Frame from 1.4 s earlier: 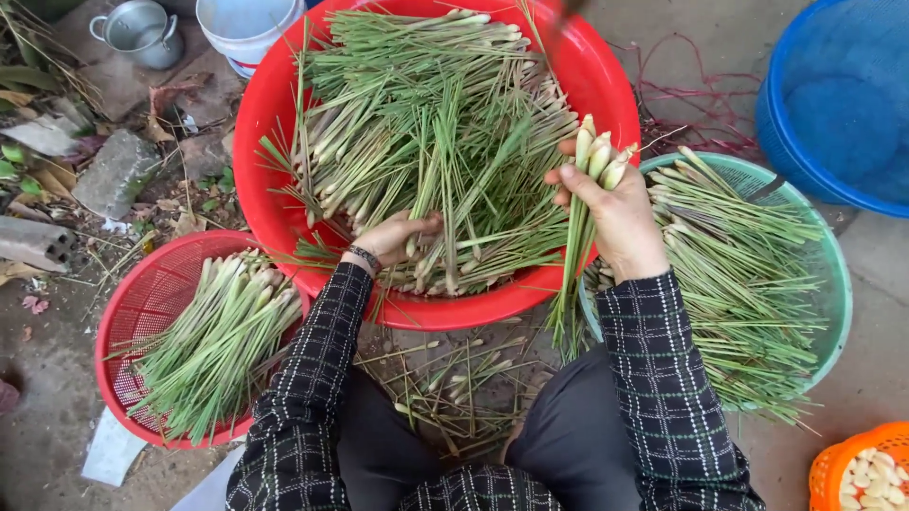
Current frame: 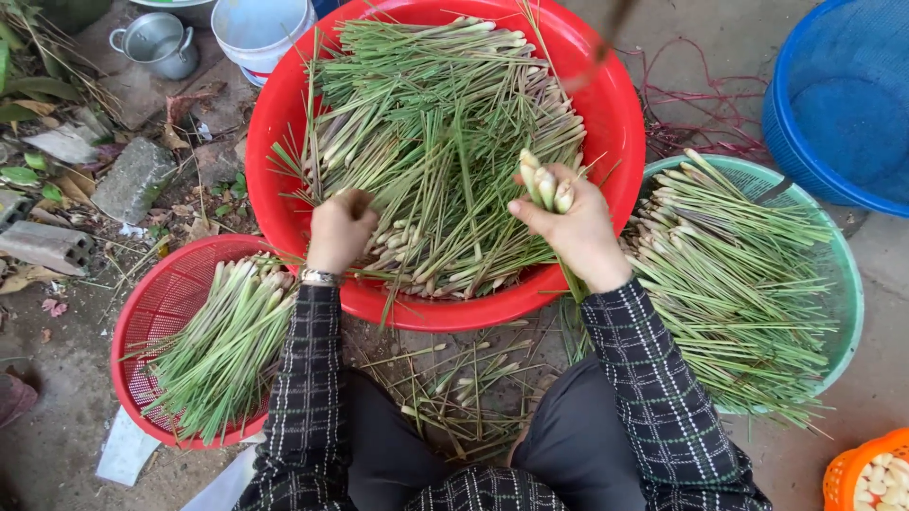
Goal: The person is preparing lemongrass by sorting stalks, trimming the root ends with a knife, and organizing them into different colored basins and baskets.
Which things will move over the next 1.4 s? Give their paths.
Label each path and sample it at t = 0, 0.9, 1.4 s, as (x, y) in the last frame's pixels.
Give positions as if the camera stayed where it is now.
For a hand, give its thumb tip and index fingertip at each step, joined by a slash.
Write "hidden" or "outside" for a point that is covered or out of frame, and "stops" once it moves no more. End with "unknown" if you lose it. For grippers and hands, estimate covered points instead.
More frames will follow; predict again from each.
bunch of lemongrass stalks: (558, 213) (516, 237) (526, 289)
single lemongrass stalk: (381, 173) (421, 173) hidden
left hand: (376, 216)/(379, 202) (467, 233)/(456, 219) (343, 190)/(344, 187)
right hand: (506, 204)/(519, 172) (476, 235)/(490, 213) (505, 301)/(494, 280)

